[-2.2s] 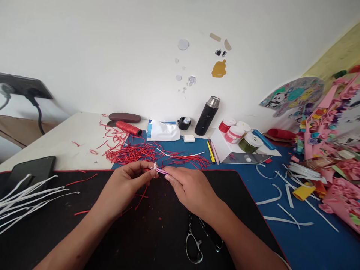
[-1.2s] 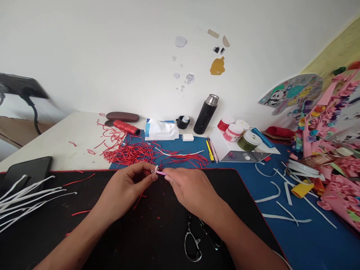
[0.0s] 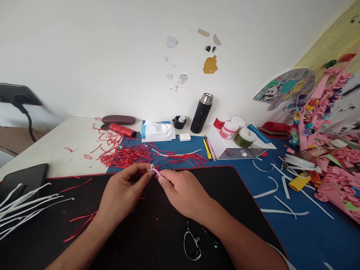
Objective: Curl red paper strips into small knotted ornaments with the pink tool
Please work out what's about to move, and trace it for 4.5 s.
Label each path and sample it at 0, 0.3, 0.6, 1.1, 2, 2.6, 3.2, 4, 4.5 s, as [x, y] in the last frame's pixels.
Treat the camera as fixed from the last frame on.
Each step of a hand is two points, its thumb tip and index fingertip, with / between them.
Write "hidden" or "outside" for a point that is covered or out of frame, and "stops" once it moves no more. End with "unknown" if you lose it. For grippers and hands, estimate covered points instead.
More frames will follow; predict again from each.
pink curved tweezers: [159, 174] [157, 172] [157, 171] [155, 172] [156, 172] [168, 165] stops
left hand: [154, 170]/[153, 168] [157, 169]/[153, 167] [155, 168]/[151, 166] [157, 169]/[152, 166] [157, 169]/[152, 166] [156, 170]/[151, 165] [161, 173]/[156, 169] stops
right hand: [160, 177]/[161, 189] [157, 175]/[155, 189] [154, 173]/[145, 182] [151, 173]/[142, 184] [152, 177]/[153, 189] [159, 166]/[159, 171] [158, 169]/[160, 176] stops

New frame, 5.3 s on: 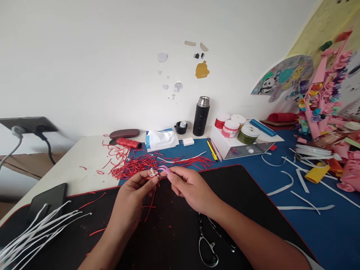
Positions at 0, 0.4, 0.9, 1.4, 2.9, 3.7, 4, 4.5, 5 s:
pink curved tweezers: [167, 171] [164, 174] [164, 177] [163, 178] [166, 185] [165, 182] [164, 181] [175, 173] [175, 174]
white knotted ornament with red strands: [153, 173] [152, 174] [152, 175] [153, 176] [156, 182] [157, 180] [155, 177] [157, 176] [163, 181]
left hand: [161, 178]/[156, 173] [160, 176]/[156, 174] [162, 176]/[157, 175] [160, 178]/[157, 177] [162, 185]/[161, 184] [163, 182]/[161, 179] [162, 179]/[158, 175] [164, 179]/[156, 174] [171, 185]/[162, 182]
right hand: [166, 172]/[166, 186] [165, 176]/[161, 184] [167, 179]/[163, 185] [167, 182]/[160, 181] [170, 187]/[167, 190] [169, 186]/[166, 190] [168, 186]/[163, 186] [167, 176]/[165, 176] [164, 178]/[172, 184]

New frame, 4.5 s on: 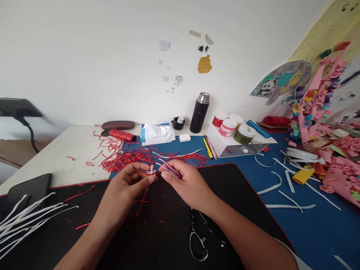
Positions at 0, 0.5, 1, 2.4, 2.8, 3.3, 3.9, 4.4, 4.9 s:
pink curved tweezers: [170, 169] [170, 170] [169, 170] [164, 172] [171, 162] [170, 169] [171, 169] [171, 169] [171, 165]
white knotted ornament with red strands: [151, 171] [158, 176] [156, 174] [159, 194] [159, 178] [159, 179] [161, 179] [160, 179] [157, 174]
left hand: [159, 175]/[150, 169] [166, 181]/[157, 177] [163, 178]/[154, 174] [163, 198]/[159, 190] [166, 183]/[153, 182] [165, 182]/[155, 182] [167, 183]/[159, 179] [167, 184]/[162, 181] [161, 177]/[157, 178]
right hand: [162, 172]/[160, 172] [159, 173]/[167, 180] [158, 173]/[167, 180] [156, 180]/[158, 187] [164, 163]/[163, 171] [156, 174]/[162, 177] [158, 173]/[161, 177] [158, 173]/[162, 177] [162, 167]/[160, 170]

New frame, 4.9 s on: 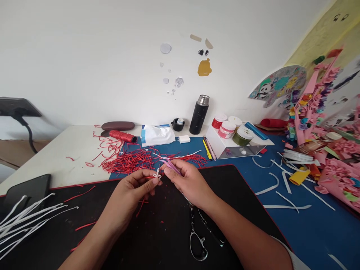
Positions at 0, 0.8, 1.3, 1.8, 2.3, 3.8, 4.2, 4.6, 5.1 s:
pink curved tweezers: [172, 166] [161, 169] [162, 171] [162, 172] stops
white knotted ornament with red strands: [157, 175] [150, 170] [152, 171] stops
left hand: [162, 178]/[157, 179] [156, 173]/[152, 174] [159, 174]/[153, 174] [159, 174]/[153, 174] [159, 174]/[153, 175] [159, 176]/[154, 174] [158, 177]/[156, 167] stops
right hand: [163, 167]/[161, 170] [159, 173]/[155, 180] [160, 174]/[154, 176] [160, 174]/[154, 177] [160, 174]/[157, 181] [162, 175]/[162, 183] [161, 178]/[161, 185] [162, 176]/[164, 185] [162, 176]/[161, 184]

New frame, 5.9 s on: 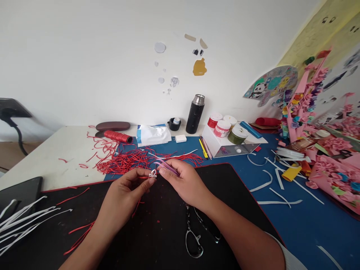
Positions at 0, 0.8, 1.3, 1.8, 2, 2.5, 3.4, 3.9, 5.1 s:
pink curved tweezers: [168, 166] [166, 170] [164, 171] [164, 173] [164, 172] [166, 167] [162, 170] stops
white knotted ornament with red strands: [153, 174] [155, 178] stops
left hand: [158, 177]/[154, 177] [158, 179]/[155, 182] [160, 181]/[155, 181] [158, 182]/[155, 188] [158, 182]/[155, 186] [157, 178]/[154, 180] stops
right hand: [159, 169]/[159, 173] [158, 174]/[163, 180] [155, 176]/[160, 180] [154, 179]/[160, 182] [154, 178]/[160, 182] [156, 171]/[161, 177] [153, 175]/[161, 180] [150, 177]/[161, 181] [151, 181]/[160, 180]

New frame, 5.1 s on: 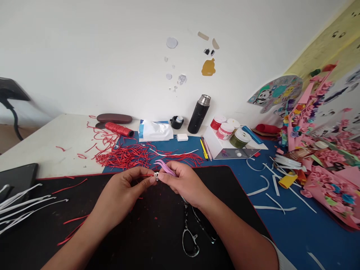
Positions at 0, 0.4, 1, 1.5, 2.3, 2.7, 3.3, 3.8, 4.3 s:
white knotted ornament with red strands: [156, 176] [156, 175] [158, 177] [158, 177] [153, 170] [150, 167] stops
left hand: [160, 177]/[156, 179] [159, 175]/[156, 178] [161, 178]/[157, 180] [161, 177]/[157, 180] [155, 170]/[151, 173] [153, 168]/[149, 169] stops
right hand: [153, 177]/[161, 177] [156, 171]/[162, 175] [157, 173]/[164, 178] [156, 170]/[165, 176] [161, 163]/[158, 168] [161, 164]/[154, 173] [160, 167]/[153, 175] [160, 168]/[153, 177] [159, 170]/[150, 178]

